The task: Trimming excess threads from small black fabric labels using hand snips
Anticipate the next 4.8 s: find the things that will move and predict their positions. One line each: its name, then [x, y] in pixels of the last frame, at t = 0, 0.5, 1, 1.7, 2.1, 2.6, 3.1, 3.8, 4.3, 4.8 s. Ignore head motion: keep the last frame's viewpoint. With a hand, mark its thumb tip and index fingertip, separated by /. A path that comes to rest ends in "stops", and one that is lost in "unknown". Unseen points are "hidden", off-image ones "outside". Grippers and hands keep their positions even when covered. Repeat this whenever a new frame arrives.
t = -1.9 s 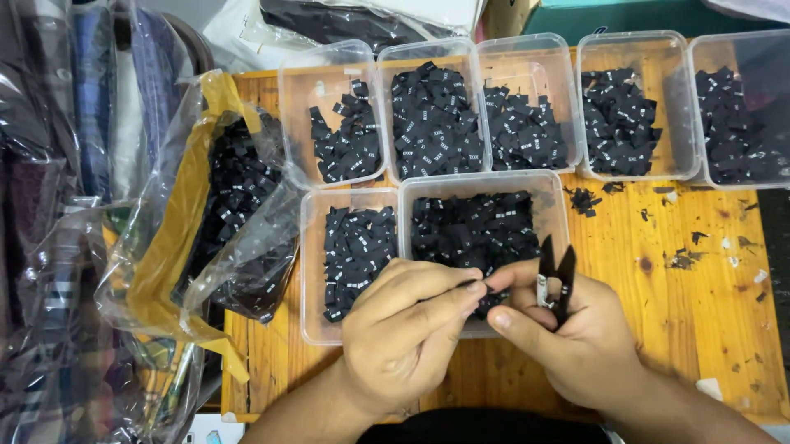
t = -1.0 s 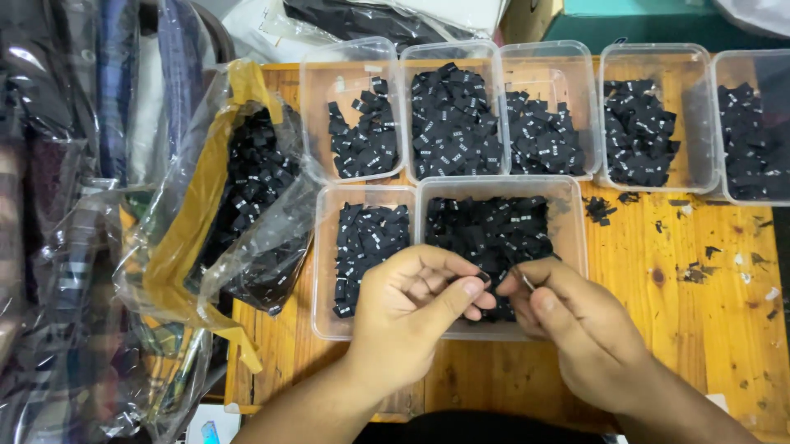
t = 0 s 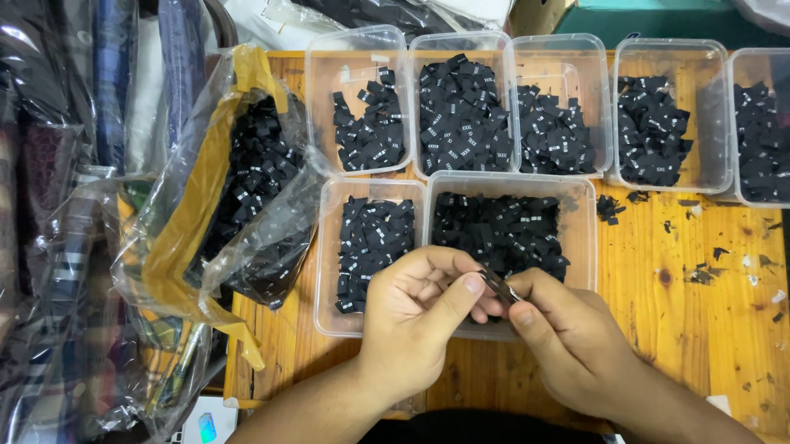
black thread snips: [506, 291] [507, 291] [506, 291] [504, 290] [506, 291] [508, 293] [578, 249] [585, 248] [506, 277] [495, 283]
left hand: [477, 281]/[478, 274] [480, 280]/[482, 273] [479, 282]/[478, 276] [477, 281]/[474, 277] [478, 284]/[474, 280] [479, 285]/[475, 281] [477, 271]/[490, 261] [478, 295]/[497, 288] [427, 234]/[454, 240] [393, 228]/[413, 233]
right hand: [517, 310]/[500, 312] [516, 309]/[497, 307] [513, 310]/[499, 307] [510, 309]/[496, 306] [511, 309]/[497, 309] [513, 307]/[507, 311] [582, 268]/[554, 257] [558, 271]/[572, 227] [521, 290]/[515, 278] [518, 281]/[494, 266]

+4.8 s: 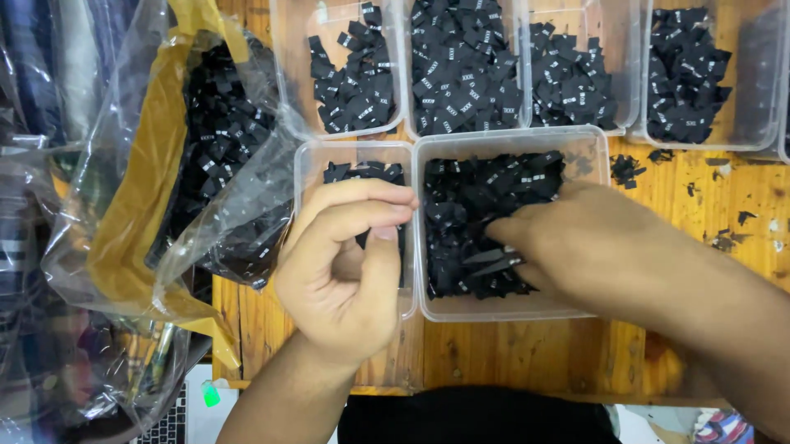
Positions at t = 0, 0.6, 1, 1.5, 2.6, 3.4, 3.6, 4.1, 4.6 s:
black thread snips: [500, 259] [510, 259] [478, 240] [468, 218] [464, 209] [524, 190] [545, 210] [541, 234] [529, 257]
small black fabric label: hidden hidden hidden hidden hidden [467, 212] [482, 238] [470, 238] [467, 241]
left hand: [380, 212]/[405, 218] [391, 226]/[412, 229] [398, 224]/[419, 226] [394, 226]/[411, 226] [384, 219]/[397, 213] [431, 230]/[436, 205] [485, 258]/[470, 219] [465, 253]/[466, 235] [455, 250]/[462, 241]
right hand: [526, 258]/[499, 241] [536, 255]/[552, 261] [494, 246]/[439, 199] [458, 235]/[451, 220] [471, 216]/[444, 187] [476, 220]/[479, 230] [492, 235]/[499, 248] [554, 251]/[511, 221] [520, 271]/[510, 241]

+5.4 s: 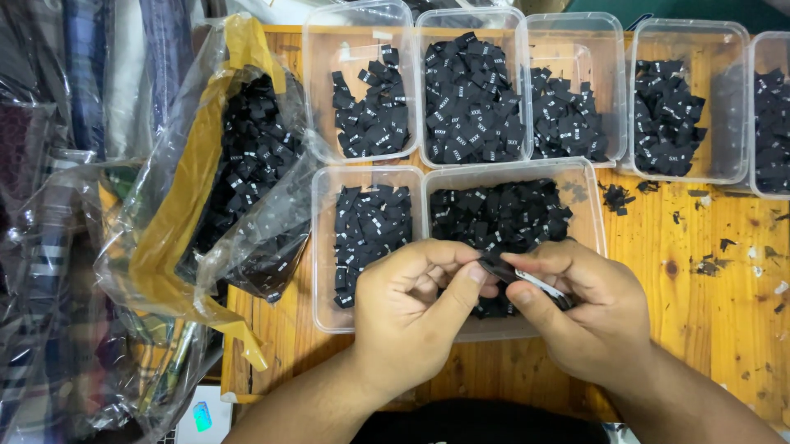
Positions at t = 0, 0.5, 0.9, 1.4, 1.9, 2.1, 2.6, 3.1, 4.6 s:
left hand: [478, 270]/[479, 264] [479, 272]/[479, 265] [478, 272]/[478, 266] [480, 272]/[479, 273] [473, 266]/[461, 246] [478, 269]/[465, 245] [478, 271]/[472, 256] [484, 278]/[484, 271] [486, 279]/[489, 283]
right hand: [514, 290]/[513, 258] [514, 291]/[512, 263] [512, 291]/[513, 265] [513, 290]/[514, 269] [533, 276]/[529, 257] [530, 282]/[526, 259] [515, 299]/[521, 265] [516, 301]/[526, 268] [514, 302]/[525, 271]

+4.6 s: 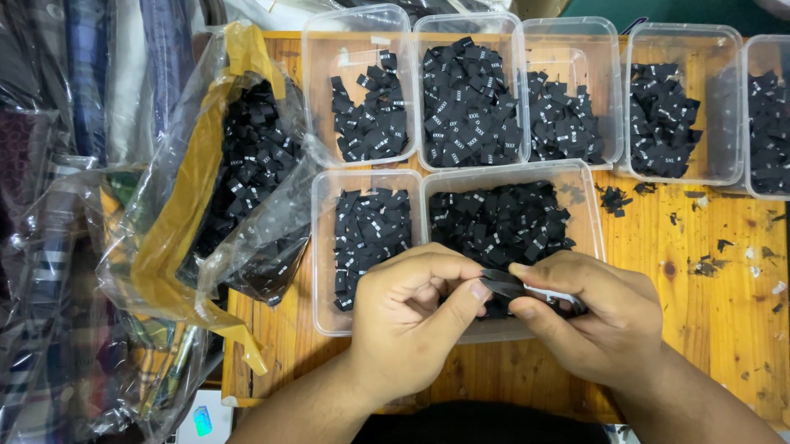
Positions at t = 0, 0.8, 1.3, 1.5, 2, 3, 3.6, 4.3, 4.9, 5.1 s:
black thread snips: [531, 291] [531, 292] [529, 295] [529, 293] [528, 292] [540, 278] [568, 245] [560, 282] [565, 278] [562, 284]
small black fabric label: [485, 276] [485, 277] [485, 281] [483, 280] [484, 279] [483, 266] [515, 253] [510, 295] [522, 289] [522, 298]
left hand: [483, 281]/[486, 285] [484, 281]/[486, 287] [486, 284]/[487, 289] [488, 285]/[489, 288] [486, 283]/[488, 291] [479, 278]/[483, 256] [475, 284]/[507, 261] [521, 313]/[504, 261] [488, 294]/[519, 262] [519, 300]/[528, 296]
right hand: [512, 304]/[522, 273] [512, 303]/[522, 272] [512, 307]/[521, 273] [511, 306]/[522, 274] [508, 304]/[520, 275] [532, 291]/[536, 259] [576, 269]/[551, 235] [510, 301]/[525, 312] [520, 300]/[529, 301] [518, 301]/[525, 299]

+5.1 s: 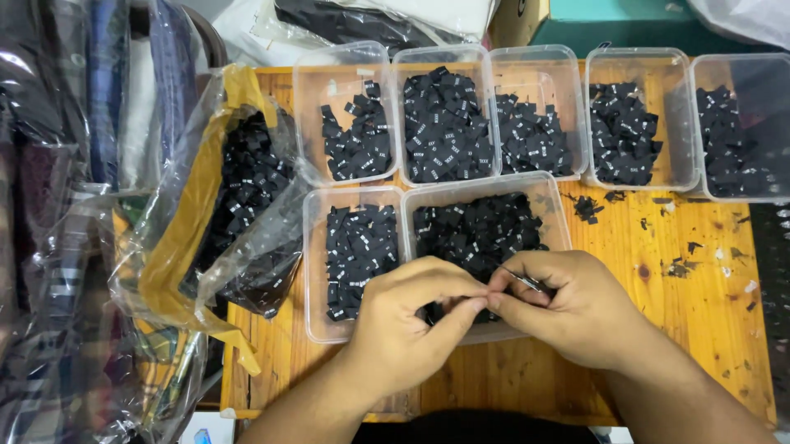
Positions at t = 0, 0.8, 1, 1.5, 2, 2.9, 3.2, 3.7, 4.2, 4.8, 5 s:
black thread snips: [528, 282] [527, 275] [526, 274] [493, 273] [478, 284] [470, 282] [470, 282] [467, 281] [518, 270] [540, 249] [577, 216]
small black fabric label: [488, 295] [478, 282] [478, 282] [450, 266] [444, 271] [447, 275] [448, 275] [450, 277] [469, 268] [500, 253] hidden
left hand: [480, 294]/[487, 290] [471, 288]/[462, 279] [470, 286]/[476, 274] [441, 274]/[443, 271] [439, 280]/[445, 273] [444, 283]/[448, 280] [443, 283]/[446, 281] [445, 283]/[448, 284] [454, 281]/[462, 258] [439, 272]/[446, 248] [423, 266]/[430, 247]
right hand: [489, 300]/[496, 298] [488, 289]/[493, 294] [488, 288]/[492, 293] [496, 288]/[480, 275] [477, 301]/[464, 279] [474, 300]/[463, 296] [474, 300]/[470, 298] [476, 297]/[471, 302] [490, 280]/[484, 267] [502, 256]/[508, 269] [533, 210]/[542, 224]

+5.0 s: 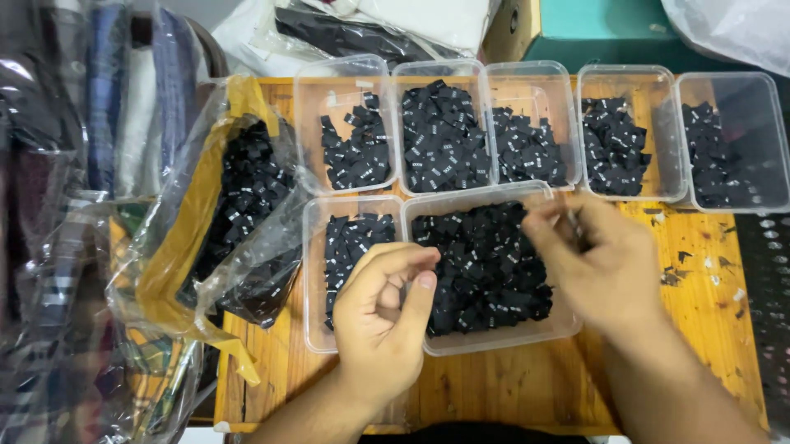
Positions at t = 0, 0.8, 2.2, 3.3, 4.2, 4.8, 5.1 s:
black thread snips: [573, 224] hidden [496, 256] [539, 261] [497, 283] [479, 295] [479, 296]
small black fabric label: hidden hidden [461, 262] [473, 275] [444, 274] [452, 281] [451, 281]
left hand: [426, 274]/[432, 255] [383, 271]/[384, 258] [446, 277]/[446, 260] [455, 281]/[453, 267] [437, 283]/[439, 278] [449, 291]/[453, 289] [448, 293]/[452, 290]
right hand: [530, 219]/[538, 232] [462, 303]/[436, 287] [474, 269]/[469, 272] [499, 281]/[488, 270] [501, 301]/[493, 277] [483, 311]/[481, 296] [480, 313]/[478, 299]

